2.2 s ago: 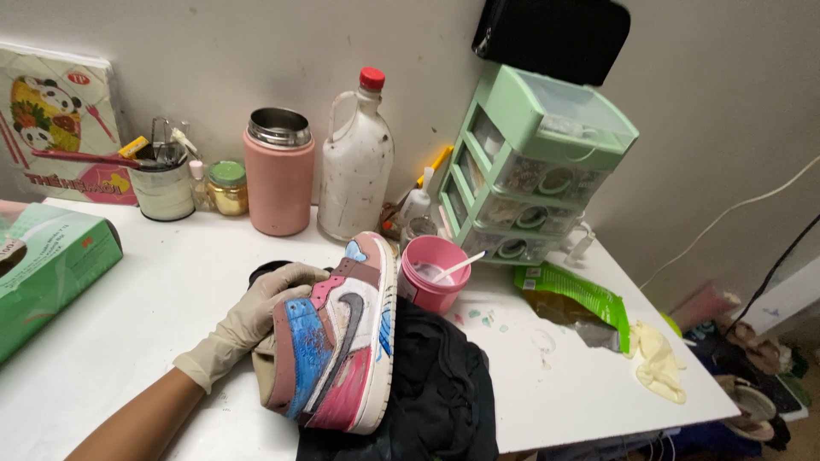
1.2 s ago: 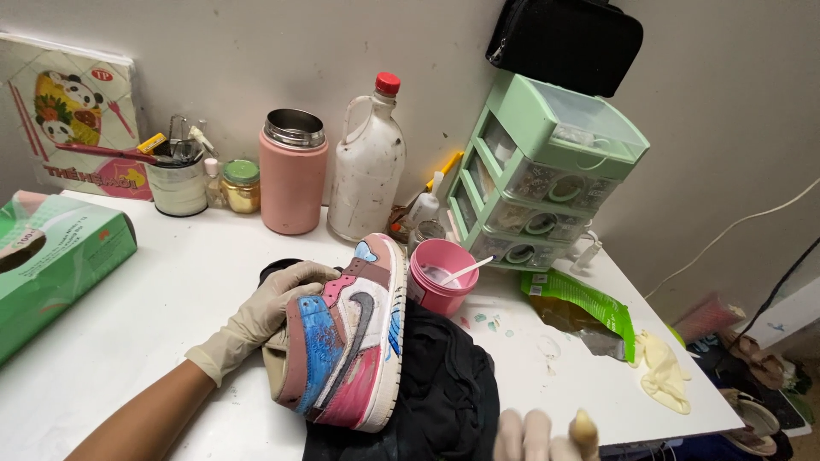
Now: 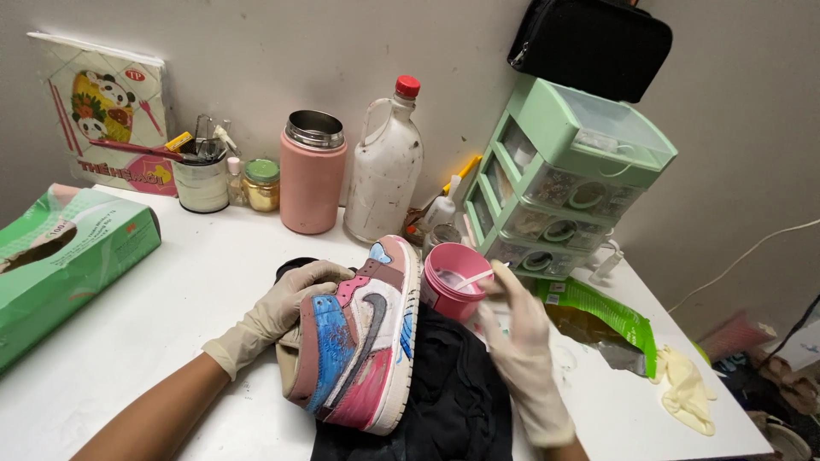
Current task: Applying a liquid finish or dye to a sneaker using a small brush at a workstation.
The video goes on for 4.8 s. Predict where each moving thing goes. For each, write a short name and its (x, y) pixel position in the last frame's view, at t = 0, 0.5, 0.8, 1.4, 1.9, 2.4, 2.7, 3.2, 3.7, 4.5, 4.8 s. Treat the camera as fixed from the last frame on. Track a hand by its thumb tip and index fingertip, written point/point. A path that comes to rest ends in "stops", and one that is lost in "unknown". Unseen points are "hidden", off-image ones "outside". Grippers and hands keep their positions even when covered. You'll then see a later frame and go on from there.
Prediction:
right hand: (482, 306)/(497, 263) (472, 288)/(464, 258) (490, 290)/(474, 252) (499, 295)/(485, 252) (497, 287)/(478, 255) (496, 291)/(490, 284) (516, 295)/(514, 294) (508, 286)/(503, 282) (504, 275)/(517, 287) (497, 281)/(483, 255) (498, 295)/(475, 273)

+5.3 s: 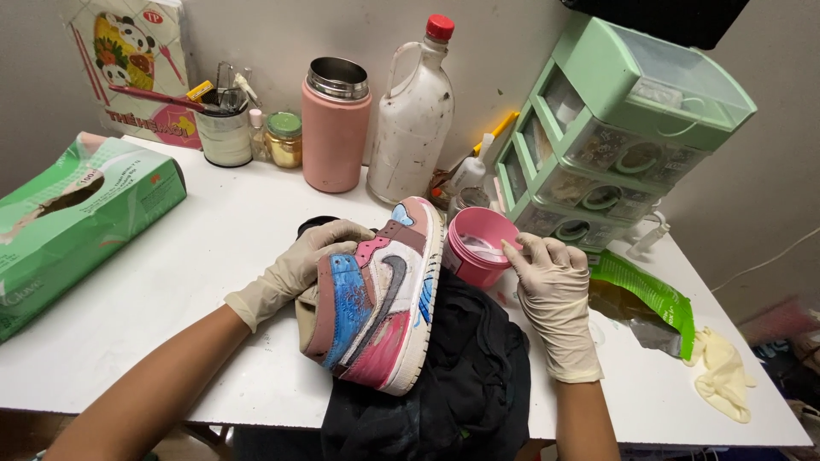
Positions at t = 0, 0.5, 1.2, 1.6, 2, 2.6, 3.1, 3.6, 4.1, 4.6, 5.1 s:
white toothbrush: (496, 252) (500, 253) (502, 251) (520, 247) (512, 246) (504, 244) (505, 247) (507, 249) (490, 259) (467, 277) (466, 271)
right hand: (532, 268)/(504, 245) (526, 275)/(507, 248) (525, 266)/(506, 249) (547, 259)/(537, 247) (529, 252)/(536, 248) (534, 255)/(526, 246) (544, 255)/(528, 247) (522, 265)/(526, 250) (505, 264)/(508, 257) (481, 276)/(479, 266) (478, 271)/(481, 266)

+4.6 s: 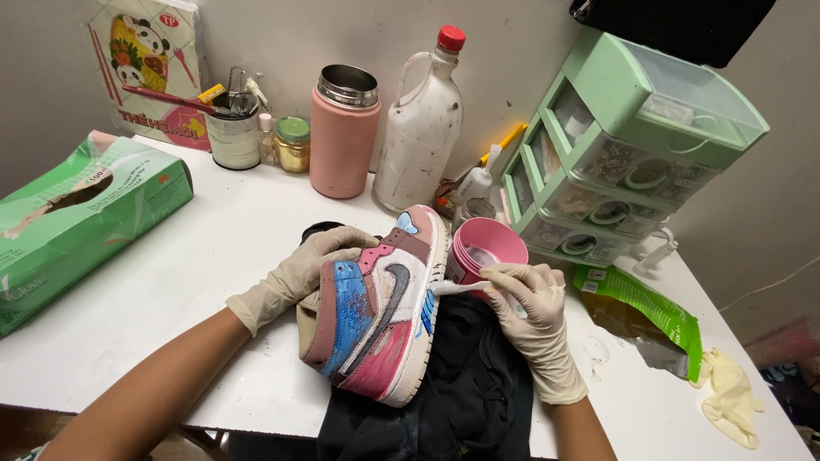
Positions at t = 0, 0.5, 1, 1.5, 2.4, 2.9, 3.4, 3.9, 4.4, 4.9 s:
white toothbrush: (470, 287) (469, 280) (476, 271) (468, 287) (467, 281) (458, 290) (453, 293) (467, 279) (461, 296) (469, 285)

